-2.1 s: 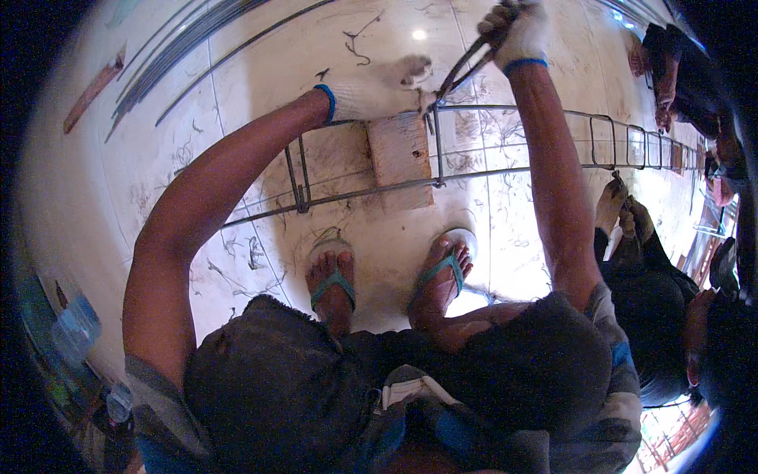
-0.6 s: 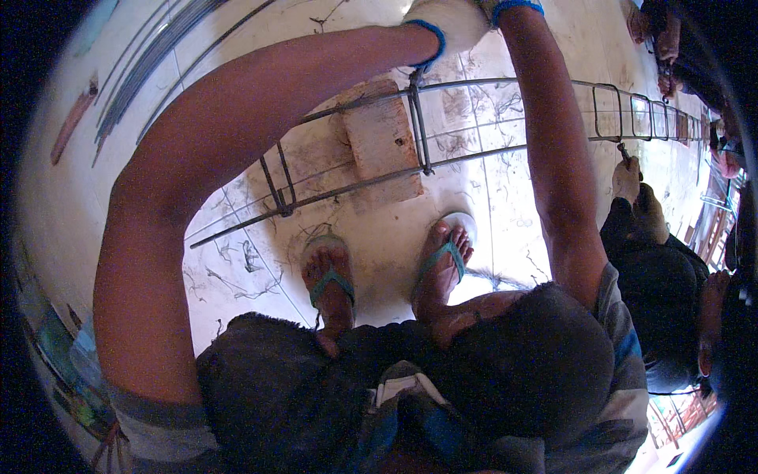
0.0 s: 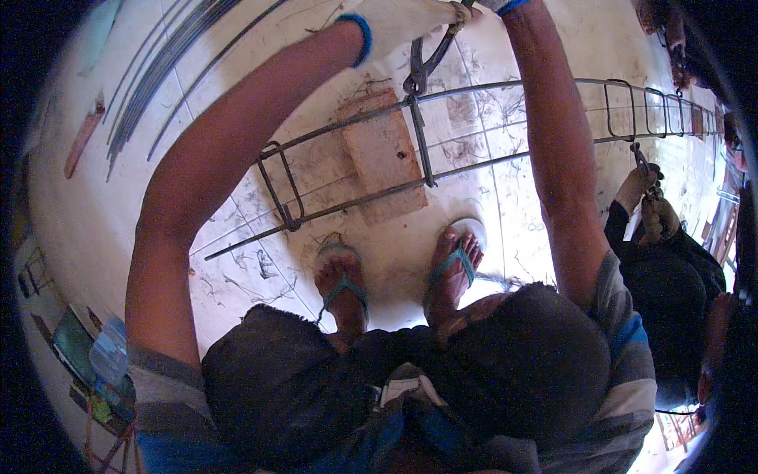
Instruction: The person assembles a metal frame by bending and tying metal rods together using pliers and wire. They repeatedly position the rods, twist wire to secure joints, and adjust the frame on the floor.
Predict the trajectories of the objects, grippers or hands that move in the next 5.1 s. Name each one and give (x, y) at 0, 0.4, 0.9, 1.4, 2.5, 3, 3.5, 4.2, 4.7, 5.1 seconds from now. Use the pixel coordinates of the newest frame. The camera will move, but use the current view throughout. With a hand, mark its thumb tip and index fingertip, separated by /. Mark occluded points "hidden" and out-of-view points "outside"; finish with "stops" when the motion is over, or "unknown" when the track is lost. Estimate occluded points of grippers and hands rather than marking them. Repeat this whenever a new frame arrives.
green-handled pliers: (429, 53) (415, 71) (428, 51) (429, 53) (470, 309) (508, 322) (468, 320) (503, 309) stops
long rebar cage frame: (462, 128) (462, 128) (462, 128) (462, 128) (462, 128) (449, 95) (447, 98) (458, 96) (431, 92) (441, 95)
left hand: (468, 10)/(470, 17) (472, 5)/(473, 3) (450, 10)/outside (484, 20)/(480, 22) (424, 201)/(451, 169) (393, 79)/(398, 68) (398, 77)/(391, 72) (394, 74)/(389, 64) (376, 59)/(382, 60) (381, 67)/(381, 58)
right hand: outside outside outside outside (485, 257)/(462, 231) (510, 262)/(491, 263) (478, 303)/(473, 310) (537, 285)/(542, 283) (547, 298)/(555, 297) (556, 305)/(554, 304)

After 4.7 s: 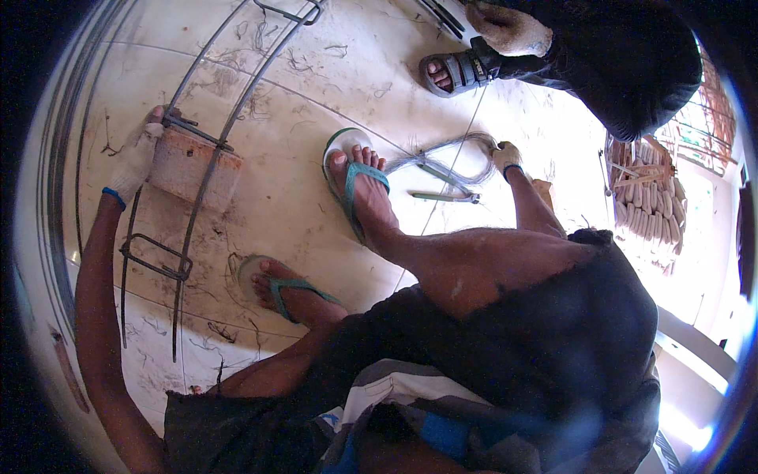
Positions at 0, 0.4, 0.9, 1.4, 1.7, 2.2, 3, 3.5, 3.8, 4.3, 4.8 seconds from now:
long rebar cage frame: (216, 95) (222, 89) (243, 75) (239, 70) (238, 87) stops
thin piece of tie wire: hidden hidden hidden hidden hidden hidden (53, 189) (118, 155) (124, 153) (132, 156) (133, 104)
left hand: (156, 117)/(169, 113) (161, 118)/(166, 112) (179, 110)/(185, 104) (168, 105)/(174, 97) (130, 139)/(172, 150) (120, 199)/(160, 170) (63, 209)/(77, 174) (116, 192)/(138, 170) (116, 179)/(148, 162) (137, 180)/(152, 178) (139, 210)/(141, 179)
right hand: (492, 149)/(500, 143) (505, 148)/(504, 149) (536, 154)/(538, 156) (424, 132)/(421, 122) (202, 110)/(185, 119) (223, 360)/(172, 372) (295, 357)/(264, 365) (125, 95)/(135, 118) (150, 127)/(128, 133) (140, 136)/(114, 145) outside/(146, 20)

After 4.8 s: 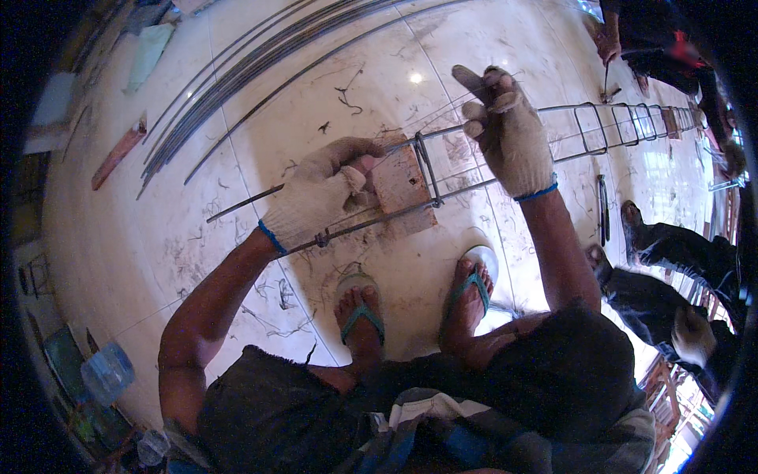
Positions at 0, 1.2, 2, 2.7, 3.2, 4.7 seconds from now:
thin piece of tie wire: (429, 116) (411, 89) (436, 122) (429, 121) (399, 101) (429, 172)
left hand: (356, 176)/(371, 157) (272, 115)/(280, 79) (302, 188)/(323, 176) (291, 157)/(306, 151) (270, 120)/(270, 100) (422, 205)/(431, 204)
right hand: (511, 77)/(481, 72) (552, 90)/(545, 85) (544, 91)/(534, 74) (567, 86)/(536, 68) (571, 97)/(547, 74) (473, 108)/(431, 122)

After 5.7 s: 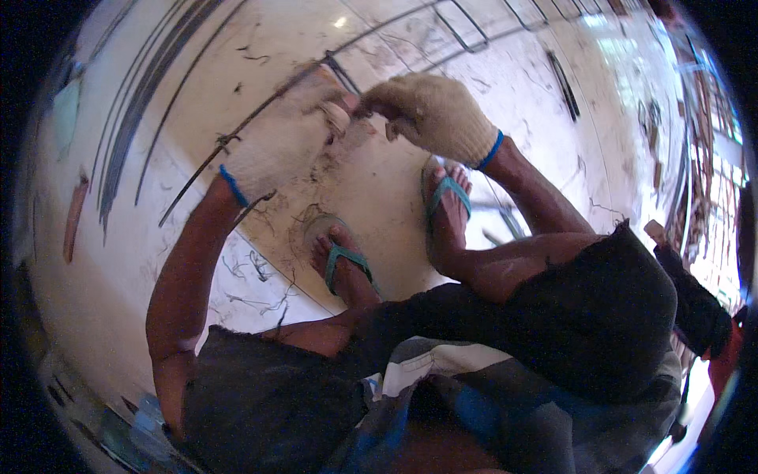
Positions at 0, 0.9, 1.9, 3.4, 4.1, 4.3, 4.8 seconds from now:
thin piece of tie wire: (354, 113) (382, 109) (314, 124) outside (515, 49) (493, 10) (468, 19)
left hand: (347, 106)/(351, 103) (332, 32)/(354, 42) (286, 57)/(303, 69) outside (477, 22)/(495, 31) outside outside/(480, 2)
right hand: (384, 125)/(361, 101) (414, 148)/(423, 152) (351, 164)/(315, 148) (448, 21)/(412, 15) (556, 77)/(540, 44) (532, 58)/(510, 67) (495, 43)/(466, 41)

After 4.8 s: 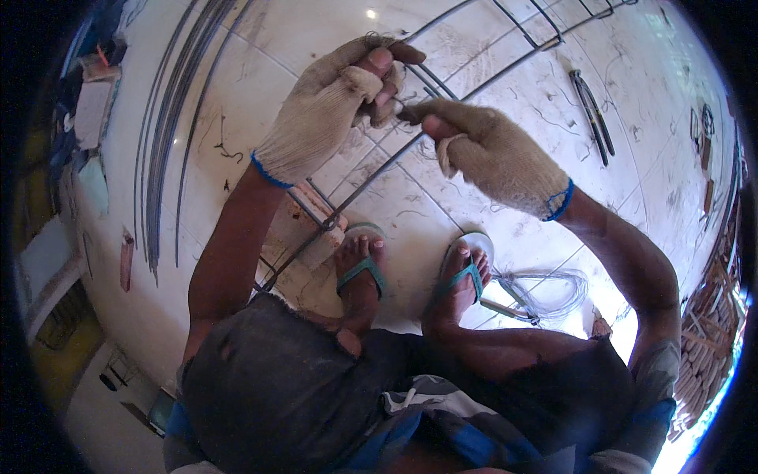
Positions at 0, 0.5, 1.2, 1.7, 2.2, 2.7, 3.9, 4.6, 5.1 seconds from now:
thin piece of tie wire: (399, 107) (426, 144) (450, 116) (454, 117) (457, 118) (471, 119) (476, 89) (467, 113) (462, 111)
left hand: (383, 69)/(415, 67) (376, 79)/(380, 71) (431, 99)/(437, 100) (454, 109)/(440, 102) (468, 103)/(444, 102) (462, 106)/(445, 106) (461, 105)/(456, 106) (462, 107)/(457, 104) (446, 102)/(441, 97)
right hand: (440, 139)/(414, 127) (473, 177)/(452, 180) (470, 136)/(457, 133) (471, 140)/(460, 134) (472, 145)/(461, 138) (507, 141)/(504, 132) (496, 87)/(492, 74) (486, 137)/(487, 122) (480, 142)/(481, 129)

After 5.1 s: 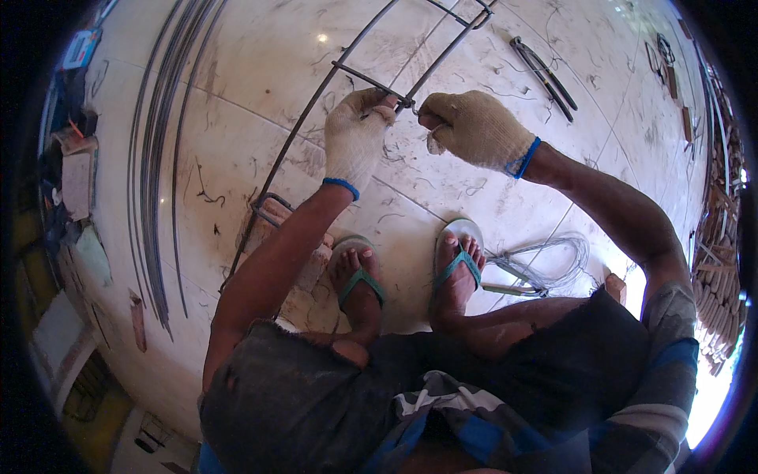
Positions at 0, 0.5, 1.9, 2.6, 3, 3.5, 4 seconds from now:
thin piece of tie wire: (411, 107) (409, 106) (410, 101) (400, 99) (395, 97) (406, 99) (419, 112)
left hand: (394, 103)/(389, 99) (395, 108)/(389, 100) (397, 109)/(391, 105) (389, 89)/(402, 80) (364, 94)/(387, 68) (367, 81)/(382, 73) (343, 75)/(340, 54)
right hand: (434, 130)/(433, 119) (423, 129)/(429, 126) (462, 116)/(461, 95) (410, 140)/(417, 121) (415, 115)/(400, 94) (411, 116)/(421, 112) (428, 98)/(434, 68)

